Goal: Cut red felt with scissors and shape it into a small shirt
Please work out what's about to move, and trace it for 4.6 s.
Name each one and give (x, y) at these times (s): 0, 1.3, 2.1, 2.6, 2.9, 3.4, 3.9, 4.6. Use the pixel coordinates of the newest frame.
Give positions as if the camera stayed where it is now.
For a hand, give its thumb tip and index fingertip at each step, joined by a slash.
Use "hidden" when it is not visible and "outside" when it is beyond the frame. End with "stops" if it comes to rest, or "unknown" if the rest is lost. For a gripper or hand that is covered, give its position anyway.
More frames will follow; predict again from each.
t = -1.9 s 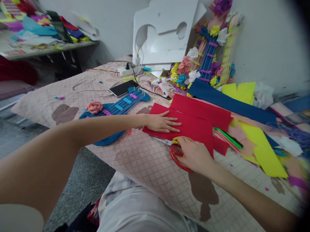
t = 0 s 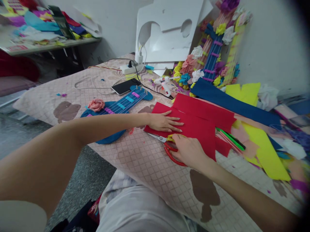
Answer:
scissors with red and yellow handles: (168, 141) (233, 158) (242, 163) (250, 172) stops
long red felt strip: (183, 130) (183, 135) (173, 162) (173, 163) (173, 162) (172, 161) (176, 157) (186, 139)
wide creased red felt piece: (192, 120) (192, 120) (192, 120) (181, 129) (184, 127) (180, 132) (247, 98) (251, 108)
left hand: (171, 132)/(183, 134) (178, 130)/(177, 127) (167, 145)/(167, 142) (161, 143)/(162, 141) (162, 143)/(164, 142) (162, 142)/(163, 142) (170, 138)/(170, 137) (178, 123)/(177, 123)
right hand: (169, 146)/(174, 142) (230, 160)/(233, 159) (236, 154)/(240, 156) (183, 120)/(185, 114) (190, 114)/(191, 114) (187, 131)/(188, 126) (265, 92)/(265, 94) (219, 140)/(219, 142)

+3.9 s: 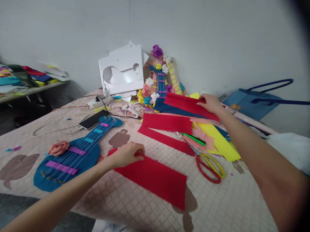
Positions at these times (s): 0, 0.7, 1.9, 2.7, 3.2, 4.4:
scissors with red and yellow handles: (201, 159) (201, 159) (202, 158) (191, 142) stops
long red felt strip: (151, 175) (157, 153) (156, 151) (158, 151) (163, 152) (164, 152)
wide creased red felt piece: (190, 106) (194, 113) stops
left hand: (141, 158)/(142, 157) (148, 140)/(147, 140) (145, 139)/(146, 140) (145, 140)/(146, 141) (141, 135)/(141, 133) (141, 125)/(137, 118)
right hand: (196, 101)/(198, 101) (180, 145)/(182, 146) (206, 163)/(207, 157) (185, 141)/(185, 140) (175, 150)/(172, 145) (178, 156)/(173, 156)

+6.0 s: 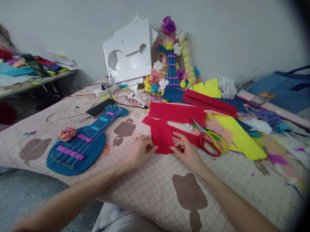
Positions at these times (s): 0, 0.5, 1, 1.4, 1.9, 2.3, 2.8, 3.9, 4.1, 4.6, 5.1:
long red felt strip: (162, 137) (162, 137) (168, 142) (166, 154) (163, 142) stops
left hand: (156, 147)/(150, 151) (156, 149)/(154, 133) (158, 160)/(157, 148) (155, 159)/(158, 160) (158, 153)/(149, 157) (158, 155)/(151, 155) (155, 154)/(157, 132) (158, 155)/(159, 145) (156, 152)/(154, 131) (155, 150)/(157, 135) (155, 152)/(157, 138)
right hand: (173, 147)/(172, 135) (173, 145)/(176, 131) (173, 161)/(169, 157) (176, 162)/(174, 165) (173, 153)/(177, 160) (173, 154)/(179, 159) (176, 156)/(175, 152) (172, 157)/(173, 152) (172, 154)/(173, 140) (173, 151)/(173, 136) (172, 154)/(170, 140)

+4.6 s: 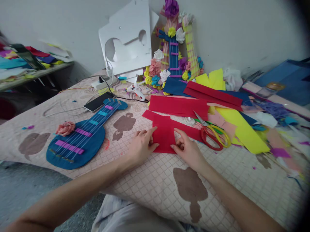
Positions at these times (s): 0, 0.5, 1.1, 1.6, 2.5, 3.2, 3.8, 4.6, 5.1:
left hand: (155, 144)/(157, 129) (155, 146)/(157, 132) (155, 147)/(157, 134) (155, 147)/(157, 132) (155, 147)/(160, 141) (155, 146)/(160, 141) (154, 150)/(158, 140) (149, 175)/(161, 158) (156, 135)/(156, 127)
right hand: (173, 145)/(174, 130) (173, 148)/(171, 134) (173, 150)/(170, 135) (173, 150)/(169, 136) (175, 147)/(171, 139) (163, 177)/(156, 156) (164, 186)/(158, 158) (176, 166)/(168, 158) (169, 133)/(169, 129)

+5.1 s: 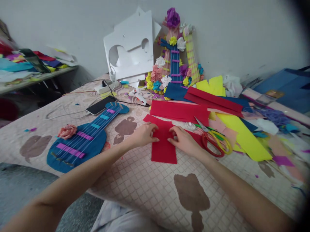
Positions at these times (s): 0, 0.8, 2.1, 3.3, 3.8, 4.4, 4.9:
left hand: (158, 140)/(158, 132) (157, 136)/(155, 135) (156, 135)/(155, 135) (156, 132)/(155, 132) (159, 138)/(160, 139) (156, 182)/(161, 158) (149, 162)/(156, 151)
right hand: (170, 138)/(170, 134) (172, 136)/(173, 136) (163, 188)/(158, 159) (162, 185)/(157, 159) (173, 166)/(169, 146) (175, 184)/(169, 161) (179, 162)/(168, 154)

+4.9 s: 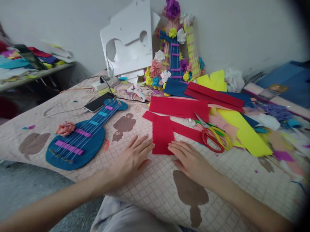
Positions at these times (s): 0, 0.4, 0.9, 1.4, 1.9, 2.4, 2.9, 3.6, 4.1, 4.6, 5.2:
long red felt strip: (163, 135) (163, 135) (163, 135) (163, 135) (164, 134) (168, 140) (167, 148) (167, 149) (167, 142) (170, 139) (169, 134)
left hand: (148, 159)/(155, 147) (158, 157)/(165, 150) (159, 156)/(161, 154) (157, 156)/(161, 155) (157, 152)/(159, 151) (157, 136)/(160, 133) (157, 130)/(155, 124) (160, 126)/(156, 125) (160, 119)/(158, 122) (170, 136)/(169, 128) (167, 130)/(168, 123)
right hand: (178, 158)/(167, 150) (177, 155)/(169, 154) (176, 155)/(169, 153) (177, 155)/(170, 153) (174, 156)/(170, 151) (184, 151)/(177, 149) (183, 144)/(176, 139) (174, 138)/(174, 131) (174, 141)/(176, 137) (177, 136)/(179, 137) (178, 141)/(178, 140)

